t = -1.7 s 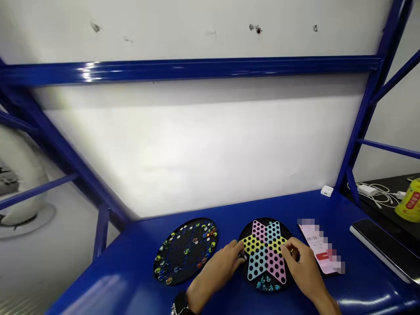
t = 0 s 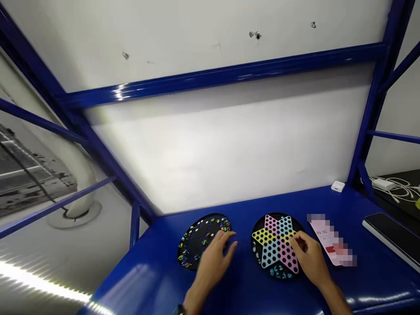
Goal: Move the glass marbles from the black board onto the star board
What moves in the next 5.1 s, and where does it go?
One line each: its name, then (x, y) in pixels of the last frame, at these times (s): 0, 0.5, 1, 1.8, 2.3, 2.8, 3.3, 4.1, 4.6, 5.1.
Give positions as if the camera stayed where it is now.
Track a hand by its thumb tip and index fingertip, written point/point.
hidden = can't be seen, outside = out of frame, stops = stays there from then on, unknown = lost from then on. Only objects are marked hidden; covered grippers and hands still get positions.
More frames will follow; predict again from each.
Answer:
left hand: (232, 241)/(234, 234) (187, 239)/(187, 237) (197, 233)/(200, 232) (190, 249)/(189, 250) (190, 250)/(193, 248) (197, 245)/(200, 243) (261, 245)/(260, 245) (198, 248)/(199, 240) (197, 248)/(192, 247) (198, 244)/(194, 256)
right hand: (290, 239)/(294, 252) (297, 241)/(299, 253) (294, 241)/(297, 254) (295, 241)/(296, 253) (292, 243)/(295, 256) (295, 245)/(297, 257) (293, 246)/(296, 259) (283, 223)/(285, 227) (284, 222)/(285, 223) (286, 223)/(288, 227)

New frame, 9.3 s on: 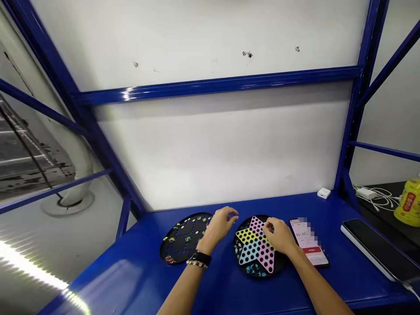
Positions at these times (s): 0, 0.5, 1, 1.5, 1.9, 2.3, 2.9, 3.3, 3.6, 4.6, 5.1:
left hand: (236, 217)/(237, 216) (219, 216)/(223, 211) (210, 223)/(213, 220) (206, 213)/(204, 214) (219, 212)/(217, 215) (244, 224)/(247, 221) (240, 229)/(242, 220) (185, 246)/(189, 241) (202, 244)/(205, 241) (209, 217)/(210, 215) (216, 216)/(213, 219)

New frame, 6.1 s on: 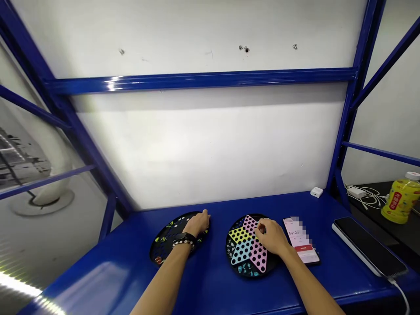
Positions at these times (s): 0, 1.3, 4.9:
left hand: (209, 216)/(207, 218) (216, 201)/(221, 216) (168, 262)/(173, 254)

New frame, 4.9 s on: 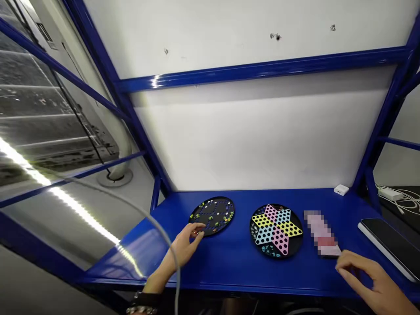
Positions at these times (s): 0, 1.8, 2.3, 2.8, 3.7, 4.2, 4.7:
bunch of red glass marbles: hidden (195, 232) (195, 232) (195, 232) (197, 231) (212, 224) (219, 218)
left hand: (202, 232)/(204, 227) (270, 205)/(271, 205) unknown

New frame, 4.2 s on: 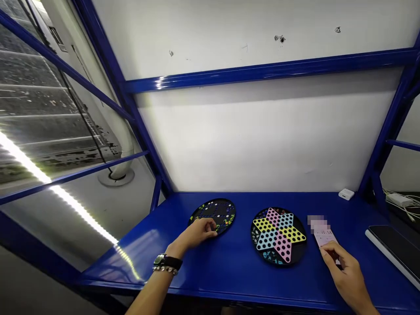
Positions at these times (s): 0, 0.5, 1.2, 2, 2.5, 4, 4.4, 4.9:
bunch of red glass marbles: (213, 227) (220, 221) (276, 213) (280, 211) stops
bunch of yellow glass marbles: hidden hidden (194, 218) (197, 219) (235, 211) (224, 223) (232, 212) (233, 211)
left hand: (217, 234)/(215, 232) (224, 220)/(222, 222) (279, 214)/(281, 215) (196, 221)/(199, 216) (235, 213)/(236, 213) (225, 225)/(225, 228) (232, 214)/(231, 211) (233, 212)/(230, 211)
right hand: (321, 252)/(321, 257) (320, 250)/(320, 259) (319, 251)/(319, 256) (319, 253)/(319, 260) (318, 251)/(319, 260) (317, 257)/(319, 266) stops

